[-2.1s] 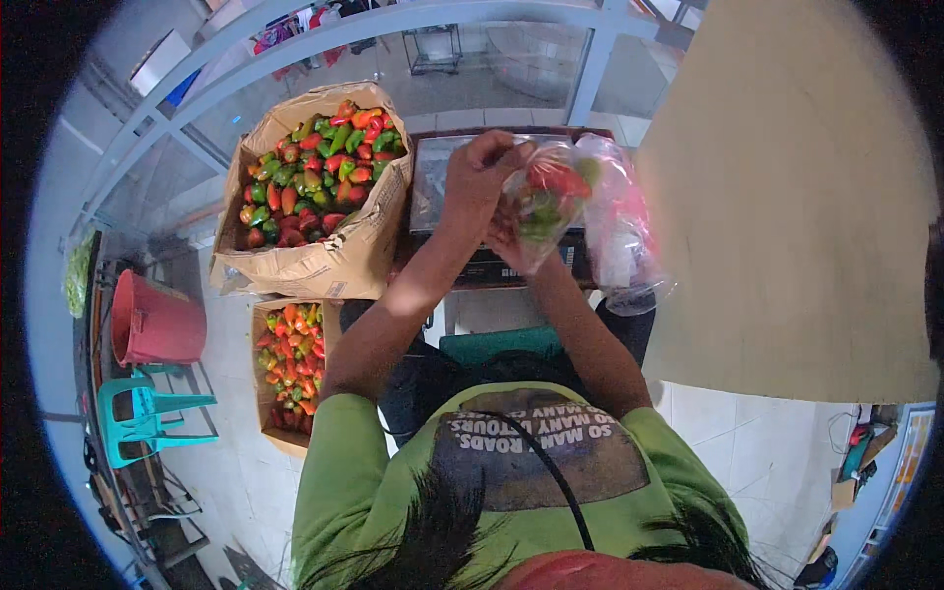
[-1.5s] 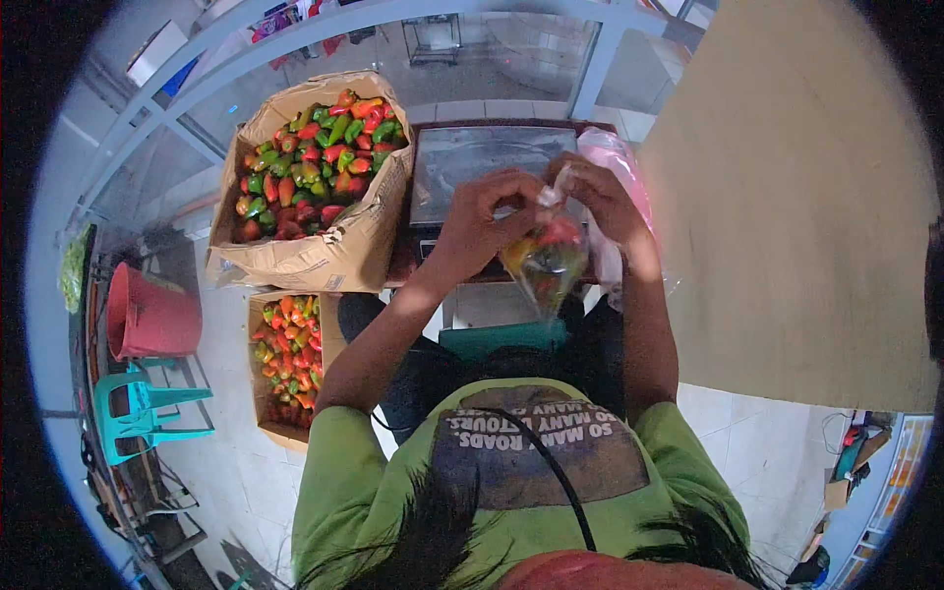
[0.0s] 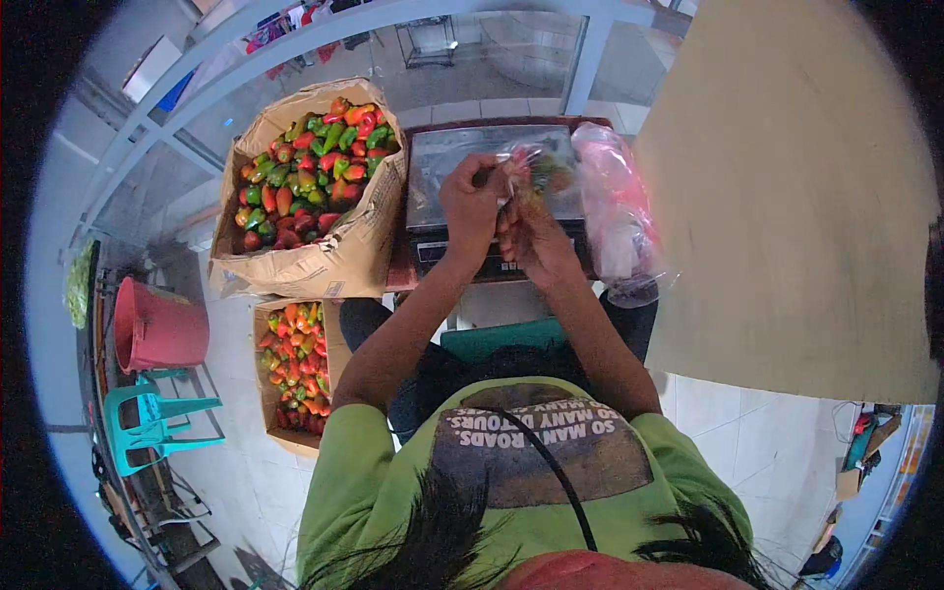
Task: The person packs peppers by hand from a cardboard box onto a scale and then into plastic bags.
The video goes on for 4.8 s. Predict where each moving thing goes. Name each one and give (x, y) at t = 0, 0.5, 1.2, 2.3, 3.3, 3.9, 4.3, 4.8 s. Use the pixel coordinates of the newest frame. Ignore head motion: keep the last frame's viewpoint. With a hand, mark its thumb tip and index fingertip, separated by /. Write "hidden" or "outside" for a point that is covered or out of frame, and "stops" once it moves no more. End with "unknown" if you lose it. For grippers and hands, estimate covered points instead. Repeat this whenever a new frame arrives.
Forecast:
clear plastic bag of peppers: (540, 177) (530, 196) (531, 200) (534, 204) (537, 230) (534, 231) (521, 223) (500, 268)
left hand: (513, 170)/(506, 173) (526, 175)/(517, 171) (523, 163)/(514, 158) (524, 190)/(522, 166) (521, 176)/(522, 165) (525, 185)/(522, 172) (508, 163)/(507, 154) (500, 218)/(493, 237)
right hand: (531, 197)/(513, 206) (543, 153)/(547, 160) (541, 154)/(549, 151) (542, 168)/(548, 158) (540, 177)/(537, 176) (543, 186)/(541, 176) (536, 191)/(540, 182) (514, 245)/(520, 228)

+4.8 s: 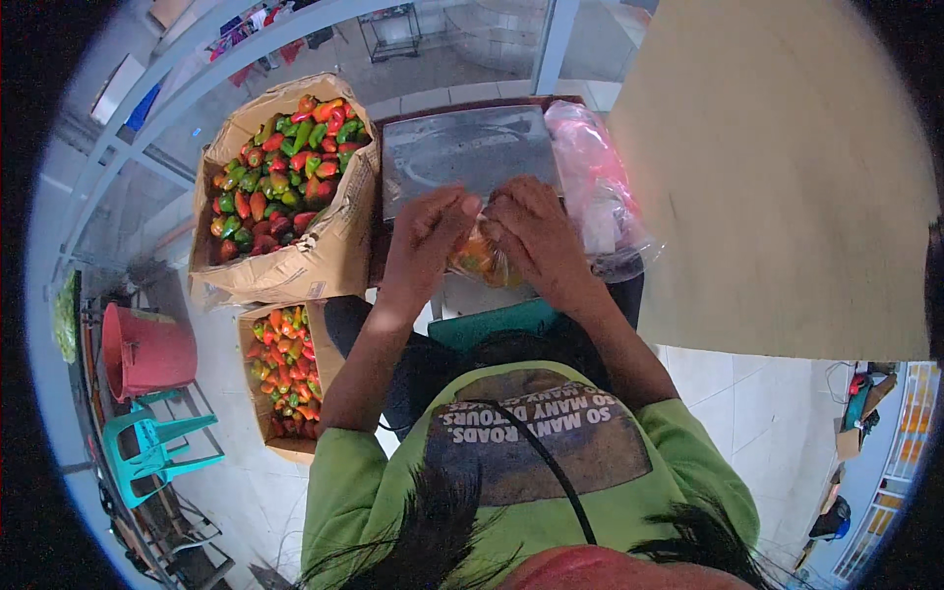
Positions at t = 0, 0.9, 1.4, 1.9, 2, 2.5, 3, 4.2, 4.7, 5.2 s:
clear plastic bag of peppers: (481, 254) (643, 309) (693, 454) hidden hidden hidden hidden hidden hidden hidden
empty clear plastic bag: hidden hidden hidden hidden hidden hidden hidden (625, 225) (640, 202) (511, 195)
left hand: (477, 202)/(471, 223) (370, 186)/(374, 194) (320, 192)/(317, 192) (331, 198)/(327, 198) (332, 198)/(328, 197) (332, 202)/(328, 201) (337, 199)/(332, 198) (332, 203)/(328, 202) (337, 200)/(330, 200) (463, 184)/(447, 138)
right hand: (494, 228)/(498, 211) (685, 277)/(670, 269) (691, 413)/(691, 421) (619, 420)/(621, 429) (621, 425)/(623, 433) (648, 289)/(643, 294) (624, 236)/(626, 236) (634, 226)/(638, 230) (678, 162)/(671, 171) (520, 151)/(511, 155)

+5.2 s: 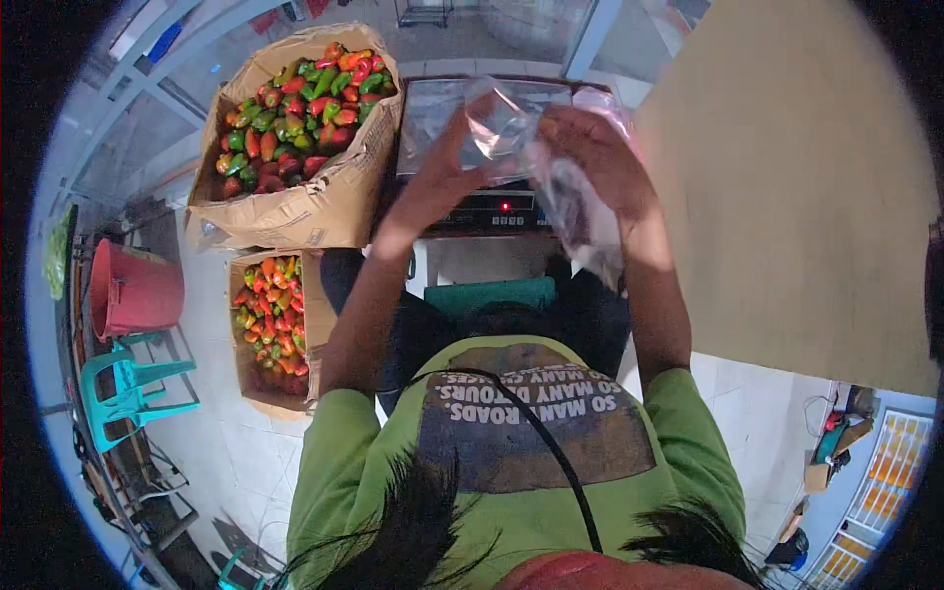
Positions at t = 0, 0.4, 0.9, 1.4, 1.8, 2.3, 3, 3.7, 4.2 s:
empty clear plastic bag: (538, 162) (530, 162) (513, 141) (526, 169) (529, 168) (511, 163) (468, 125) (510, 170) (498, 192)
left hand: (491, 144)/(482, 95) (495, 124)/(488, 120) (490, 120)/(474, 96) (500, 103)/(487, 109) (504, 96)/(488, 104) (467, 66)/(451, 77) (332, 62)/(338, 67) (503, 130)/(487, 131) (504, 137)/(472, 143)
right hand: (555, 119)/(544, 123) (579, 111)/(555, 113) (558, 103)/(550, 111) (558, 105)/(551, 120) (552, 100)/(548, 112) (537, 122)/(539, 128) (612, 152)/(607, 156) (520, 135)/(516, 140) (525, 129)/(521, 133)

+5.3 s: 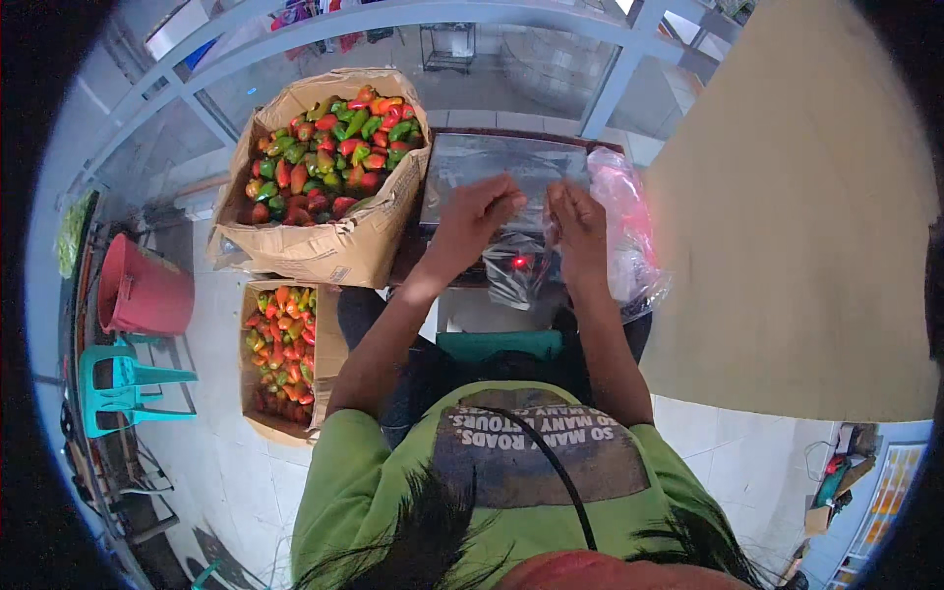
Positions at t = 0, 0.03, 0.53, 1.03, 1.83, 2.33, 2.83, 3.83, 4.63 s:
empty clear plastic bag: (521, 254) (521, 255) (525, 252) (538, 246) (535, 253) (539, 260) (535, 265) (525, 257) (521, 285)
left hand: (523, 201)/(507, 200) (523, 200)/(507, 201) (536, 208)/(526, 210) (516, 205)/(498, 208) (522, 207)/(515, 202) (531, 209)/(514, 209) (525, 213)/(510, 220) (527, 207)/(520, 213) (524, 214)/(523, 208)
right hand: (549, 194)/(542, 206) (550, 192)/(545, 205) (555, 193)/(551, 214) (589, 194)/(584, 209) (561, 218)/(569, 219) (537, 224)/(549, 221) (539, 224)/(545, 225) (547, 222)/(553, 216) (535, 229)/(542, 230)

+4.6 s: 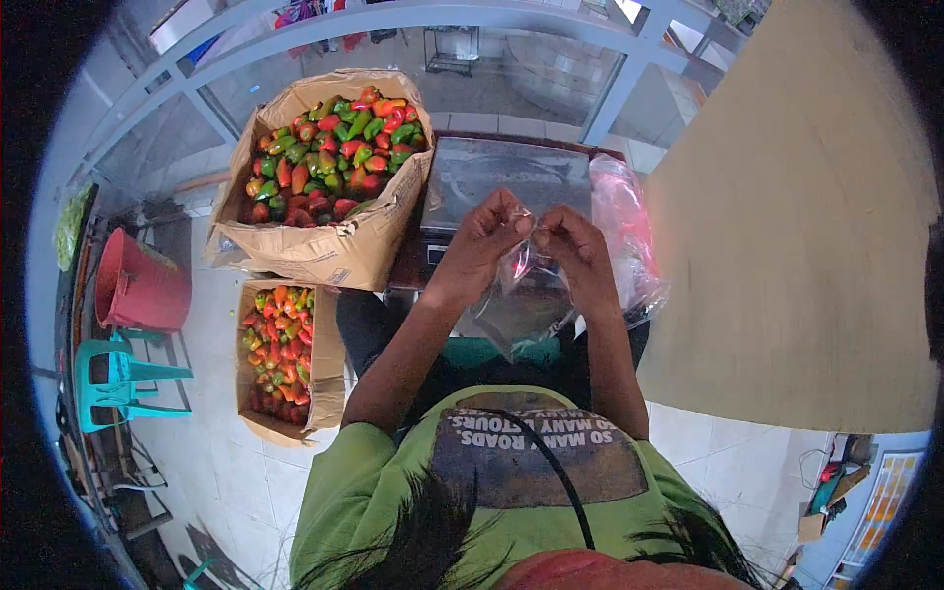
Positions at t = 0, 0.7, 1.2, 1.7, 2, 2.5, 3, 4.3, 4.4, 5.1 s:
empty clear plastic bag: (521, 292) (514, 298) (509, 295) (505, 286) (507, 282) (517, 256) (509, 247) (551, 272) (549, 272) (577, 268)
left hand: (526, 222)/(524, 216) (513, 220)/(515, 223) (513, 235)/(517, 245) (497, 243)/(507, 243) (469, 216)/(490, 212) (483, 238)/(498, 240) (477, 242)/(490, 231) (305, 160)/(286, 144) (305, 156)/(288, 146) (320, 181)/(306, 184)
right hand: (536, 237)/(543, 238) (556, 219)/(548, 223) (550, 217)/(550, 227) (567, 203)/(551, 207) (537, 235)/(526, 246) (566, 231)/(551, 238) (570, 225)/(561, 242) (598, 261)/(591, 270) (599, 261)/(592, 271) (627, 265)/(613, 276)

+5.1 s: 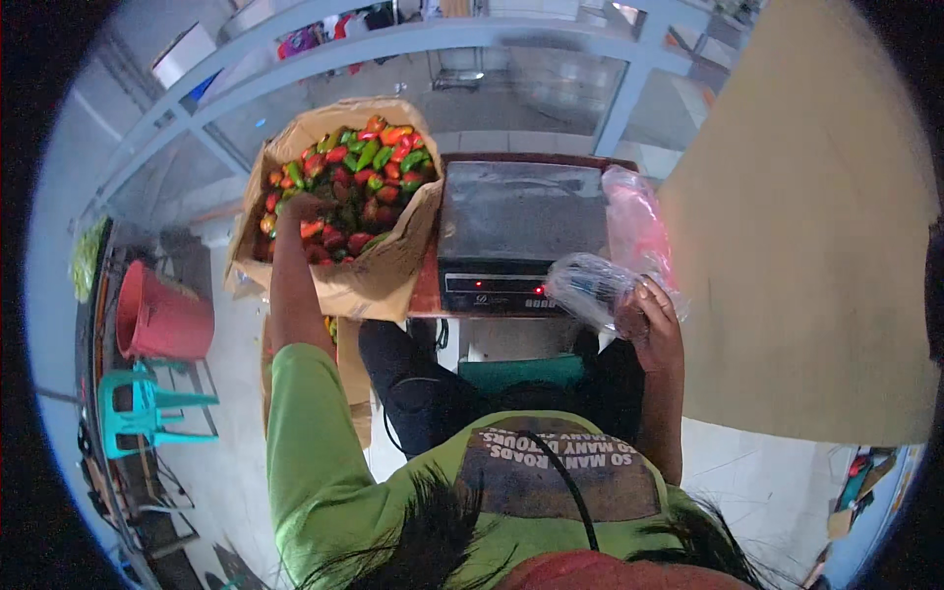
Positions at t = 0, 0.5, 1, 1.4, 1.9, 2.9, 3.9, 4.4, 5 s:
empty clear plastic bag: (593, 291) (632, 280) (650, 289) (650, 289) (653, 292) (648, 291) (652, 297) stops
green pepper: (327, 206) (442, 172) (541, 208) (541, 216) stops
long red pepper: hidden (430, 160) (519, 189) (511, 189) (523, 193) stops
small red pepper: hidden hidden hidden hidden hidden hidden (367, 213) (492, 180) (498, 182)
left hand: (332, 212)/(319, 215) (445, 191)/(432, 173) (547, 222)/(528, 200) (523, 198)/(505, 183) (524, 192)/(510, 178) (367, 198)/(358, 195) (365, 239)/(364, 222) (505, 185)/(494, 176) (511, 183)/(497, 177)
right hand: (643, 284)/(630, 296) (684, 276)/(670, 288) (703, 289)/(689, 301) (702, 289)/(687, 303) (701, 291)/(689, 305) (698, 287)/(685, 299) (702, 296)/(689, 307) stops

